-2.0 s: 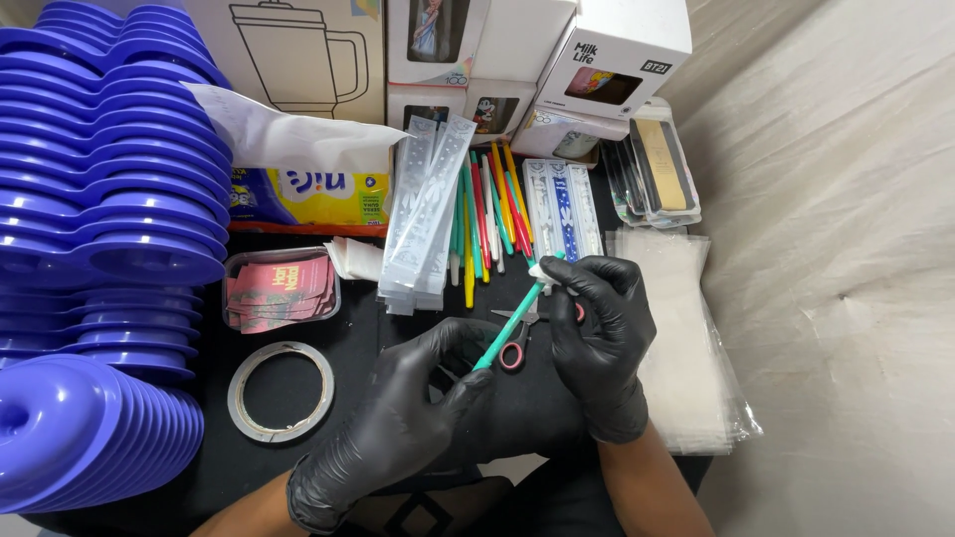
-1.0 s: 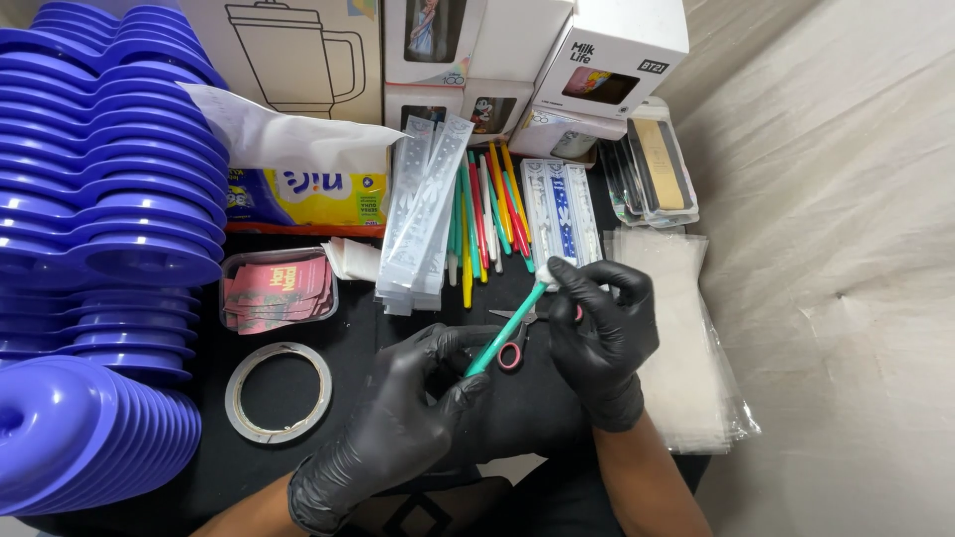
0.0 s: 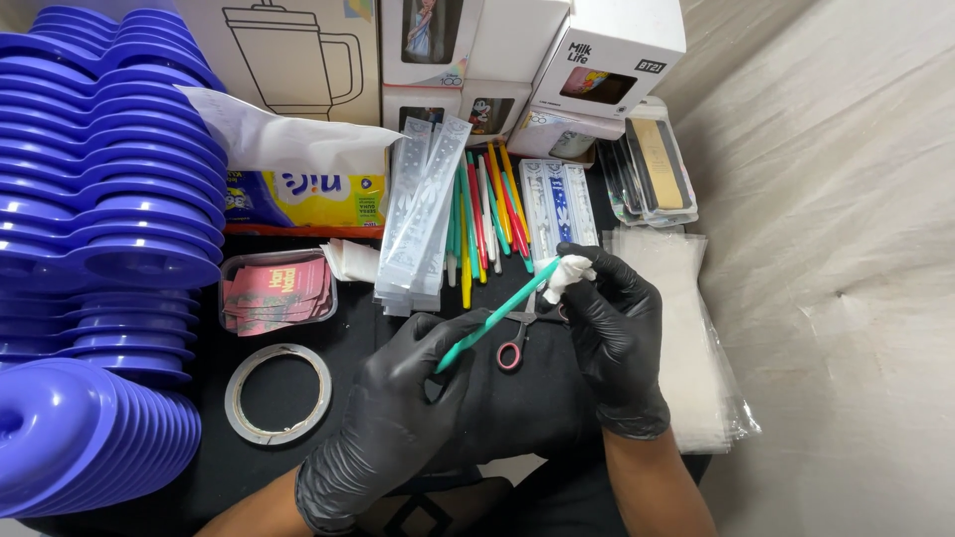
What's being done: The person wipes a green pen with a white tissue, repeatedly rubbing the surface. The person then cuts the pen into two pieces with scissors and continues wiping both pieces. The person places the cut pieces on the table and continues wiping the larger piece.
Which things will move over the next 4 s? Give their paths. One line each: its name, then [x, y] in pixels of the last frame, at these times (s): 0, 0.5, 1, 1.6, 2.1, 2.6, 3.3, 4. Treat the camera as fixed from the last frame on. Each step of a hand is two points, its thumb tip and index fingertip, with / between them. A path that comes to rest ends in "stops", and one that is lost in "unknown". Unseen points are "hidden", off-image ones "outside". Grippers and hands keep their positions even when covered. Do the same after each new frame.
green pen: [498, 315] [502, 325] [498, 330] [495, 310] [501, 324] [489, 309] [482, 334] [424, 360]
crumpled white tissue: [567, 274] [561, 293] [567, 297] [572, 268] [557, 289] [495, 297] [514, 284] [484, 324]
left hand: [461, 360]/[480, 318] [429, 372]/[477, 330] [462, 352]/[474, 324] [443, 346]/[450, 316] [423, 335]/[453, 315] [469, 359]/[474, 349] [450, 369]/[440, 368] [389, 344]/[393, 356]
right hand: [566, 277]/[562, 252] [551, 294]/[553, 284] [558, 297]/[568, 293] [566, 270]/[566, 263] [558, 291]/[551, 280] [509, 301]/[510, 286] [523, 296]/[513, 274] [488, 331]/[485, 322]

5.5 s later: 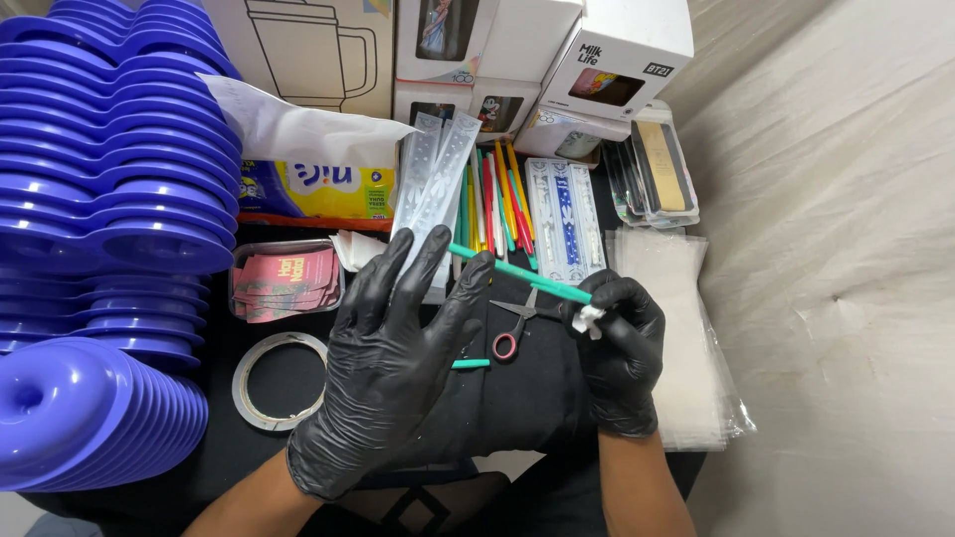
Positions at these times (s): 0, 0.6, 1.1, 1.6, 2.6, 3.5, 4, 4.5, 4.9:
green pen: [521, 274] [502, 292] [507, 313] [505, 316] [503, 321] [501, 318] [510, 322] stops
crumpled white tissue: [588, 319] [604, 295] [543, 256] [515, 298] [513, 293] [501, 313] [516, 312] [529, 304] [509, 343]
left hand: [475, 310]/[487, 262] [485, 349]/[474, 330] [505, 370]/[508, 303] [494, 358]/[503, 310] [501, 366]/[508, 302] [496, 357]/[511, 346] [507, 367]/[518, 307] [509, 364]/[520, 352] [505, 365]/[516, 341]
right hand: [600, 322]/[593, 310] [595, 301]/[617, 277] [548, 278]/[555, 236] [544, 308]/[526, 297] [525, 306]/[528, 291] [511, 331]/[512, 309] [522, 326]/[527, 309] [529, 318]/[516, 305] [526, 351]/[514, 344]

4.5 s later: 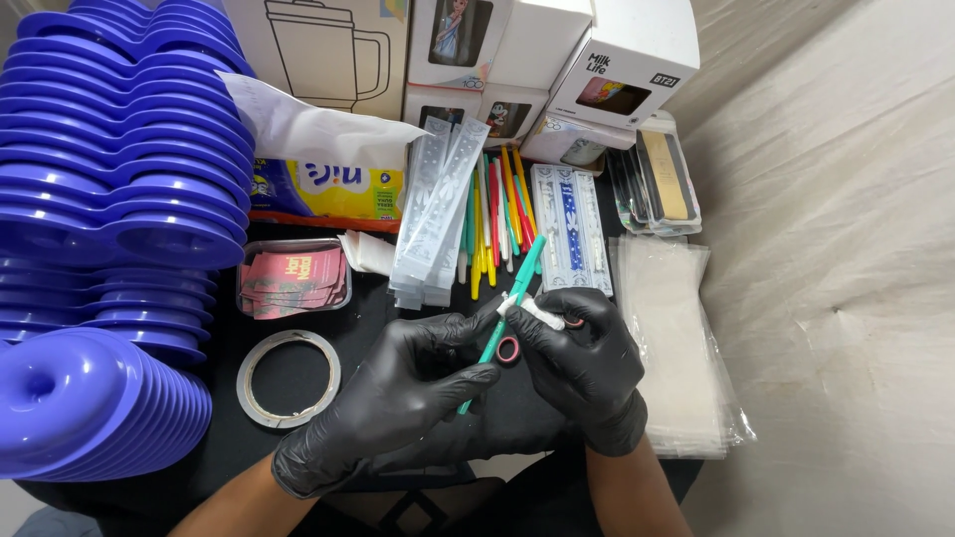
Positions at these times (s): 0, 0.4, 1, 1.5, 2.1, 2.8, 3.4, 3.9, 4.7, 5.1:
green pen: [503, 321] [508, 321] [509, 315] [465, 322] [494, 255] [504, 267] [517, 278] [524, 286] [537, 310] [529, 304]
crumpled white tissue: [525, 307] [505, 345] [500, 333] [515, 311] [530, 287] [495, 317] [512, 318] [506, 324] [491, 319] [493, 328]
left hand: [505, 367]/[516, 355] [501, 367]/[512, 344] [499, 359]/[509, 328] [487, 337]/[482, 321] [477, 331]/[475, 316] [479, 338]/[474, 340] [475, 345]/[480, 332] [486, 346]/[486, 334] [487, 352]/[487, 338] [497, 358]/[488, 349]
right hand: [525, 322]/[512, 308] [522, 354]/[510, 346] [510, 343]/[507, 326] [483, 347]/[484, 322] [529, 295]/[525, 266] [512, 319]/[511, 309] [509, 325]/[532, 325] [499, 331]/[511, 304] [500, 337]/[501, 303] [494, 342]/[502, 285]

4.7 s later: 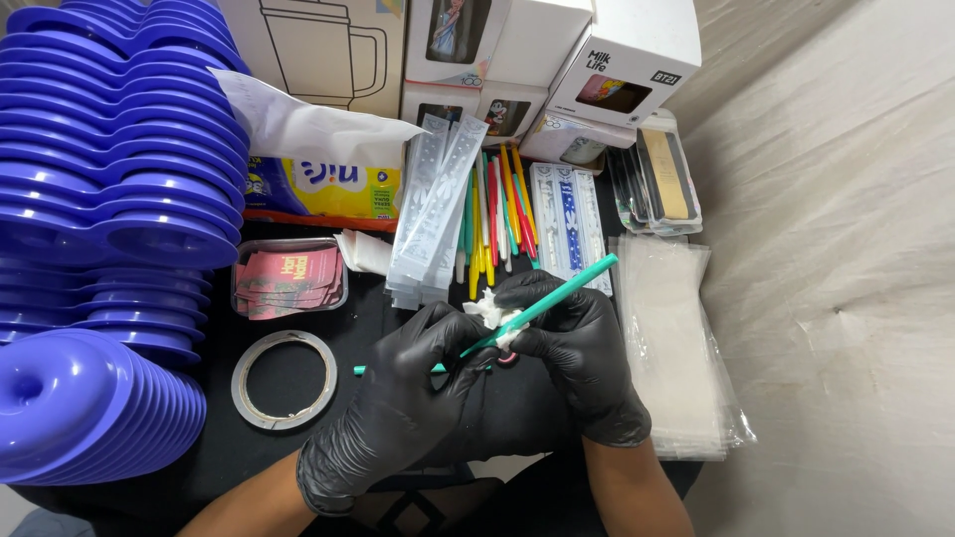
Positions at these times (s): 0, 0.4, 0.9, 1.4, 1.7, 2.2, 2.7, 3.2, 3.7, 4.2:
green pen: [539, 307] [531, 301] [530, 322] [529, 304] [533, 311] [539, 323] [510, 338] [507, 324] [508, 332] [511, 322]
crumpled white tissue: [492, 316] [495, 325] [534, 300] [501, 315] [513, 317] [560, 290] [525, 308] [582, 261] [508, 317] [574, 268]
left hand: [489, 350]/[489, 335] [499, 355]/[490, 346] [497, 370]/[493, 366] [490, 355]/[497, 334] [494, 360]/[507, 341] [507, 364]/[509, 357] [494, 360]/[477, 381] [480, 351]/[471, 361] [473, 365]/[489, 348] [453, 383]/[489, 350]
right hand: [501, 334]/[503, 301] [495, 339]/[504, 282] [550, 302]/[559, 260] [509, 325]/[513, 270] [521, 322]/[526, 270] [567, 298]/[577, 253] [532, 317]/[542, 264] [583, 272]/[597, 225] [517, 324]/[524, 273] [575, 275]/[592, 239]

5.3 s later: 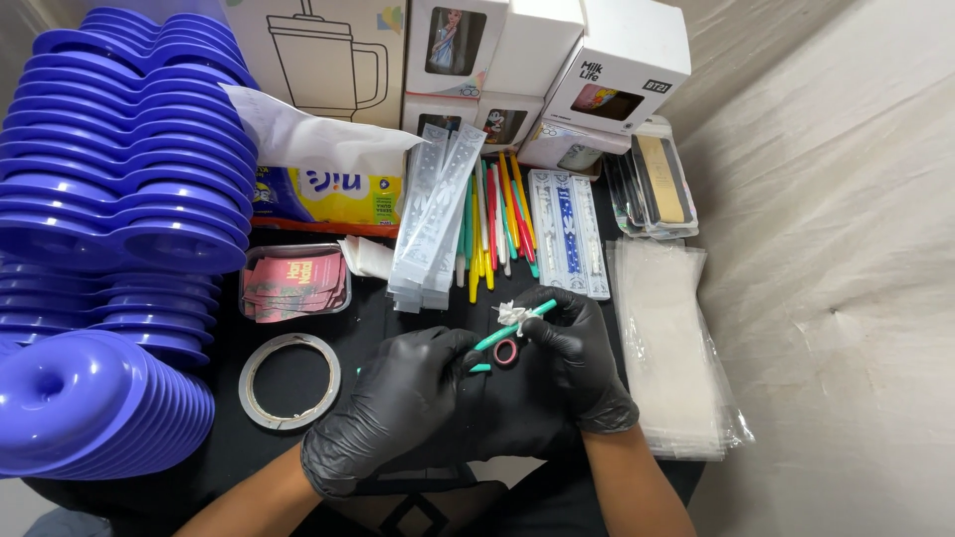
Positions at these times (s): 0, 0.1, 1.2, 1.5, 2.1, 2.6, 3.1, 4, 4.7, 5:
green pen: [497, 336] [488, 340] [482, 341] [478, 340] [478, 345] [484, 340] [488, 335] stops
crumpled white tissue: [515, 316] [519, 314] [504, 320] [527, 305] [527, 309] [517, 313] [509, 315] [531, 298] [529, 299] [480, 346]
left hand: [451, 372]/[476, 343] [446, 367]/[468, 347] [445, 358]/[461, 334] [422, 366]/[455, 337] [437, 373]/[457, 348] [458, 364]/[461, 336] [457, 367]/[460, 334] [459, 373]/[462, 335] [456, 363]/[458, 344] [463, 371]/[454, 350]
right hand: [517, 318]/[516, 310] [523, 315]/[520, 306] [513, 322]/[508, 315] [538, 308]/[532, 291] [535, 310]/[531, 301] [526, 313]/[518, 306] [516, 319]/[509, 306] [541, 300]/[531, 287] [542, 300]/[531, 284] [483, 356]/[483, 341]

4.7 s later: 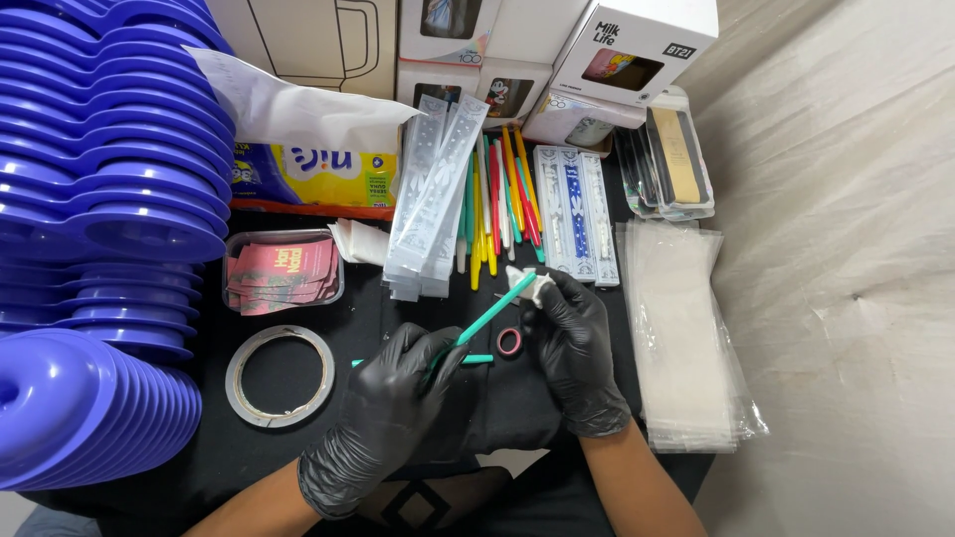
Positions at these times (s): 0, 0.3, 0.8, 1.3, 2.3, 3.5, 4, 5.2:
green pen: [480, 322] [488, 323] [486, 332] [482, 329] [493, 319] [500, 311] [498, 312] [508, 319]
crumpled white tissue: [528, 285] [478, 335] [516, 293] [499, 305] [544, 275] [554, 270] [523, 284] [484, 350]
right hand: [542, 286]/[530, 269] [481, 345]/[481, 330] [528, 291]/[519, 294] [508, 307]/[500, 296] [553, 277]/[548, 282] [562, 276]/[562, 273] [538, 284]/[529, 291] [492, 340]/[483, 320]

